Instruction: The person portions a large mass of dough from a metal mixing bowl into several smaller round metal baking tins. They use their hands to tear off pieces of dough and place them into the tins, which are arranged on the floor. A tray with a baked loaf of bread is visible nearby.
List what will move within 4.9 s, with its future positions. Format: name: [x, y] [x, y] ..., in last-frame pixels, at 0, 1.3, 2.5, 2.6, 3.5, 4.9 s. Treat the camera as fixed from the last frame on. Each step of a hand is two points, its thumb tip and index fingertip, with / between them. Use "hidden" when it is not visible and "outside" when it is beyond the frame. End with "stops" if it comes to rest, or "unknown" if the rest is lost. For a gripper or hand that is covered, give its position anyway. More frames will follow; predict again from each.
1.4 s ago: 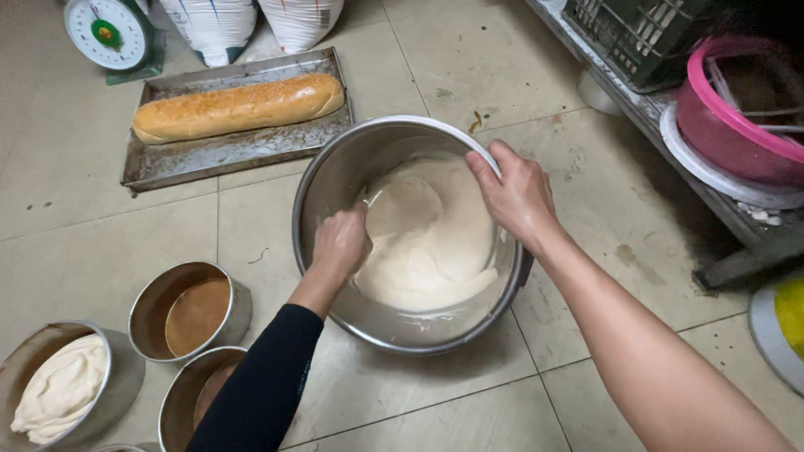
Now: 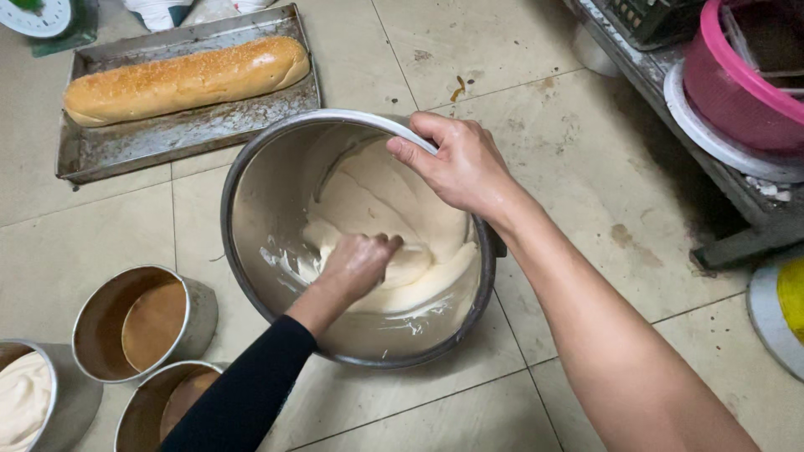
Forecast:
large metal mixing bowl: [359, 239] [351, 247] [361, 246] [361, 247] [351, 242] [354, 180]
plastic dough scraper: [402, 257] [389, 269] [396, 223] [403, 264] [411, 284] [79, 278]
soft cream-colored dough: [402, 245] [392, 236] [403, 256] [403, 239] [415, 277] [110, 262]
left hand: [376, 256]/[392, 243] [370, 259]/[375, 252] [374, 223]/[387, 212] [395, 262]/[400, 259] [390, 283]/[403, 269] [58, 297]/[64, 276]
right hand: [390, 145]/[417, 155] [386, 156]/[411, 159] [405, 160]/[430, 165] [404, 161]/[431, 166] [399, 170]/[428, 177] [336, 196]/[345, 163]

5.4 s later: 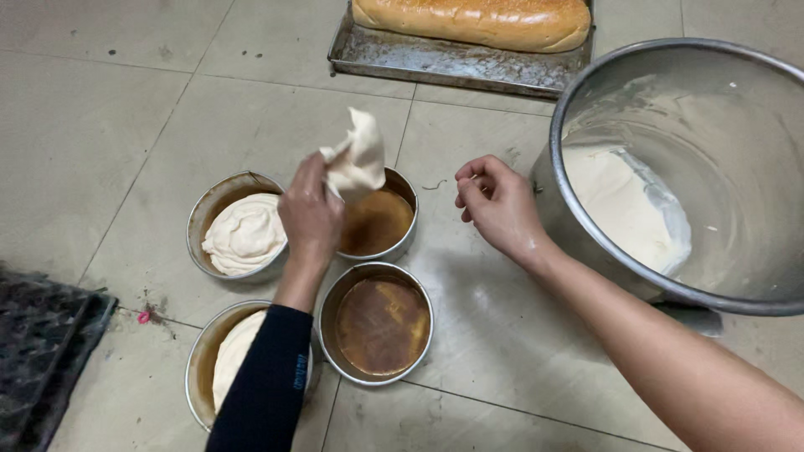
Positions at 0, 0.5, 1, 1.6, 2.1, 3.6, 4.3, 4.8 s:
large metal mixing bowl: [685, 176] [685, 176] [685, 176] [637, 165] [627, 223] [621, 220] [660, 173] [741, 187]
plastic dough scraper: [354, 157] [363, 188] [351, 94] [663, 120] [566, 183] [616, 293] [605, 150] [367, 136]
soft cream-colored dough: [616, 207] [616, 207] [616, 207] [616, 207] [605, 241] [606, 288] [595, 144] [380, 139]
left hand: [318, 184]/[322, 158] [338, 198]/[343, 184] [336, 114]/[340, 93] [632, 120]/[646, 91] [543, 183]/[540, 187] [603, 284]/[629, 280] [579, 160]/[606, 138] [337, 157]/[342, 136]
right hand: [461, 181]/[460, 179] [447, 173]/[444, 173] [623, 120]/[639, 108] [768, 215]/[772, 213] [772, 182]/outside [750, 181]/[775, 211] [774, 227]/outside [558, 171]/[557, 166]

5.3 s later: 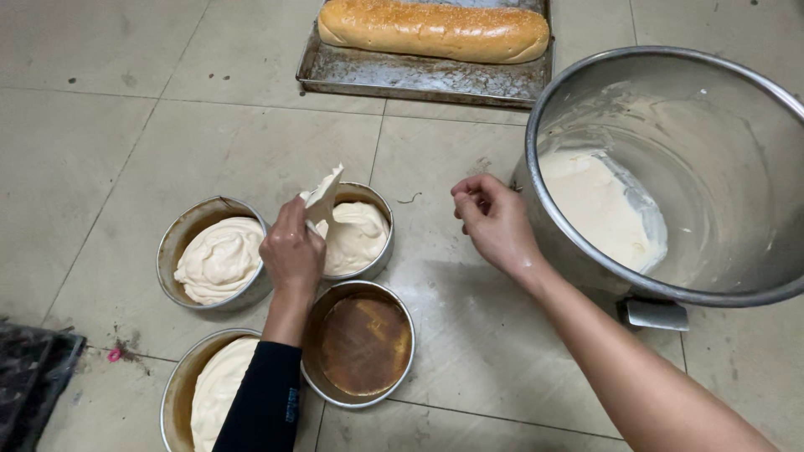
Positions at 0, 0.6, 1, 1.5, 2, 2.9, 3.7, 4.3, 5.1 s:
large metal mixing bowl: [668, 178] [668, 178] [603, 177] [611, 233] [599, 248] [582, 250] [635, 193] [675, 192] [675, 192]
plastic dough scraper: [323, 201] [343, 139] [606, 109] [627, 192] [624, 263] [534, 273] [635, 237] [418, 195] [322, 200]
soft cream-colored dough: [597, 211] [597, 211] [597, 211] [597, 211] [590, 268] [557, 273] [629, 242] [429, 194] [614, 223]
left hand: [301, 226]/[302, 203] [334, 157]/[337, 138] [600, 115]/[602, 83] [589, 196]/[612, 184] [614, 246]/[617, 248] [518, 269]/[529, 248] [612, 233]/[644, 223] [399, 206]/[410, 186] [307, 229]/[308, 205]
right hand: [457, 195]/[455, 194] [567, 165]/[565, 163] [704, 222]/[736, 209] [747, 200]/[759, 216] [700, 200]/[734, 221] [683, 203]/[709, 221] [771, 246]/[781, 224] [729, 195]/[755, 173] [444, 231]/[441, 227]

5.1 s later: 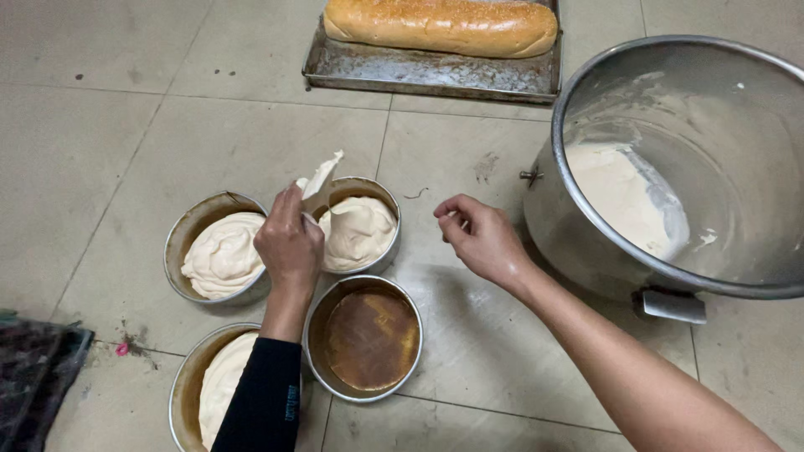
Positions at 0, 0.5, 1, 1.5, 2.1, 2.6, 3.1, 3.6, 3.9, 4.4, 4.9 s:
large metal mixing bowl: [678, 173] [678, 173] [634, 168] [624, 206] [614, 223] [613, 226] [614, 228] [610, 222] [643, 178] [631, 160] [705, 199]
plastic dough scraper: [319, 186] [312, 135] [616, 89] [590, 151] [569, 208] [583, 227] [520, 211] [592, 280] [628, 229] [500, 193] [337, 271]
soft cream-colored dough: [616, 198] [616, 198] [616, 198] [616, 198] [583, 240] [585, 255] [556, 255] [589, 282] [627, 226] [510, 195] [345, 272]
left hand: [304, 216]/[305, 191] [295, 174]/[300, 149] [587, 106]/[605, 75] [553, 156]/[567, 139] [543, 205]/[548, 202] [569, 220]/[574, 218] [506, 212]/[511, 199] [580, 277]/[591, 274] [616, 232]/[633, 220] [478, 213]/[499, 182] [308, 294]/[308, 276]
right hand: [445, 217]/[442, 213] [527, 144]/[524, 140] [726, 217]/[762, 220] [757, 194]/[771, 205] [720, 188]/[754, 211] [711, 190]/[742, 211] [706, 194]/[736, 214] [707, 185]/[734, 213] [768, 209]/[771, 201] [716, 206]/[752, 204] [511, 245]/[511, 224]

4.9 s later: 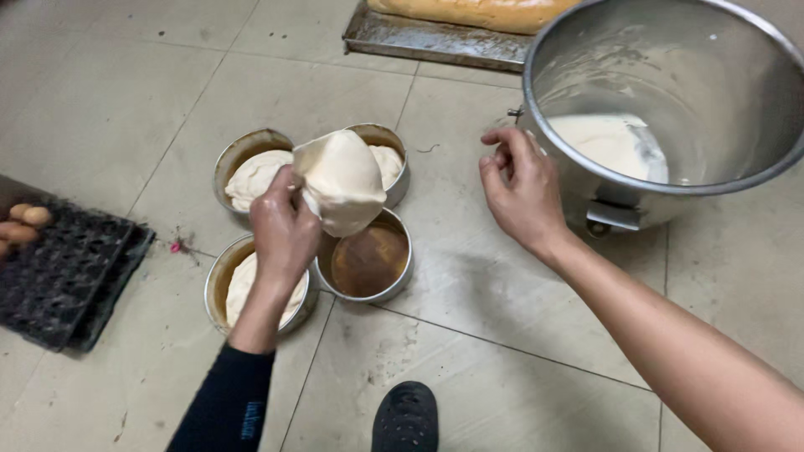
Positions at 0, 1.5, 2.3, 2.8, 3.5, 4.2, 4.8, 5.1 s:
large metal mixing bowl: [660, 110] [637, 108] [606, 236] [618, 260] [584, 252] [583, 252] [611, 190] [656, 176]
plastic dough scraper: [337, 180] [594, 26] [561, 182] [548, 178] [567, 278] [570, 295] [599, 182] [451, 155]
soft cream-colored dough: [343, 180] [633, 132] [633, 132] [583, 275] [563, 257] [570, 293] [575, 176] [443, 155]
left hand: [310, 194]/[312, 181] [584, 30]/[583, 0] [533, 191]/[543, 172] [533, 192]/[528, 192] [555, 279]/[555, 279] [554, 281]/[565, 266] [594, 175]/[617, 146] [443, 155]/[448, 132]
right hand: [487, 159]/[490, 142] [709, 164]/[744, 154] [715, 164]/[719, 174] [694, 170]/[710, 186] [662, 177]/[671, 176] [657, 179]/[683, 196] [743, 186]/[745, 200] [774, 157]/outside

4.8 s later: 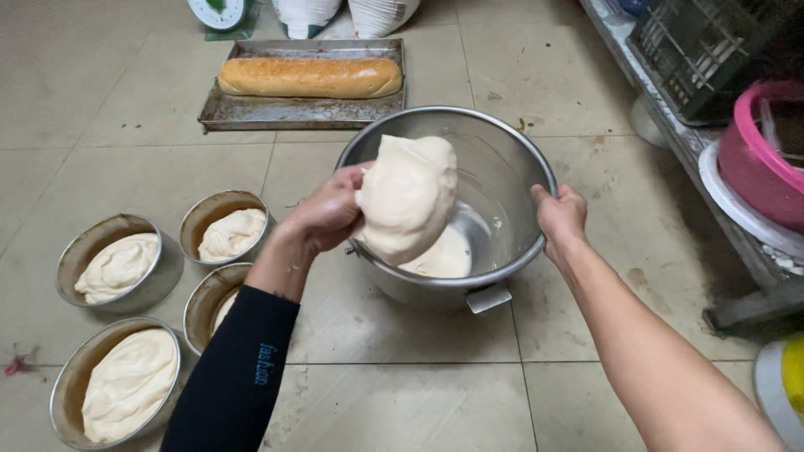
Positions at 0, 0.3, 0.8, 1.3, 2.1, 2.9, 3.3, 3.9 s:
large metal mixing bowl: [447, 205] [457, 186] [433, 170] [433, 170] [446, 189] [454, 215] stops
plastic dough scraper: [402, 197] [278, 195] [243, 280] [202, 266] [431, 149] [424, 222] [467, 262] [456, 273]
soft cream-colored dough: [408, 197] [293, 198] [422, 219] [422, 219] [422, 219] [456, 247] [463, 249] [463, 275]
left hand: [393, 192]/[410, 168] [269, 196]/[273, 177] [224, 296]/[225, 276] [180, 300]/[174, 277] [406, 152]/[415, 119] [418, 227]/[420, 224] [457, 254]/[458, 253] [451, 258]/[450, 254]
right hand: [535, 185]/[540, 195] [526, 160]/[553, 140] [303, 244]/[306, 240] [304, 226]/[310, 225] [529, 209]/[541, 205] [512, 177]/[535, 190] [507, 178]/[531, 188] [493, 181]/[525, 197]

